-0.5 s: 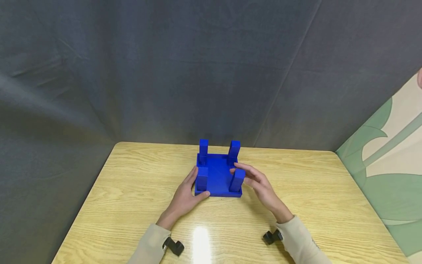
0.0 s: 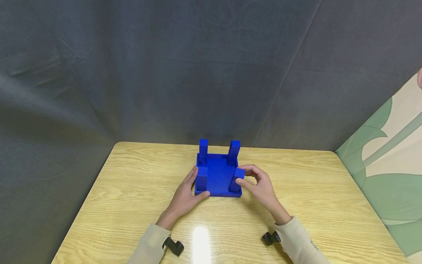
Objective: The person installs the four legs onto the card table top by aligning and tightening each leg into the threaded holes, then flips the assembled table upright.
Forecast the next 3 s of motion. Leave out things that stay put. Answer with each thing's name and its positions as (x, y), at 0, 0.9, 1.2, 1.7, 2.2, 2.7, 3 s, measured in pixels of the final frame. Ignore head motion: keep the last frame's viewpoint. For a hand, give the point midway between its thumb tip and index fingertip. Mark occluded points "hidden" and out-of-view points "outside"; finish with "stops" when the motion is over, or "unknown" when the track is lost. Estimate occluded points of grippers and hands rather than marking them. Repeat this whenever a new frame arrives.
right hand: (242, 174) (244, 171) (245, 174) (245, 174) (245, 175) (247, 172) (251, 168)

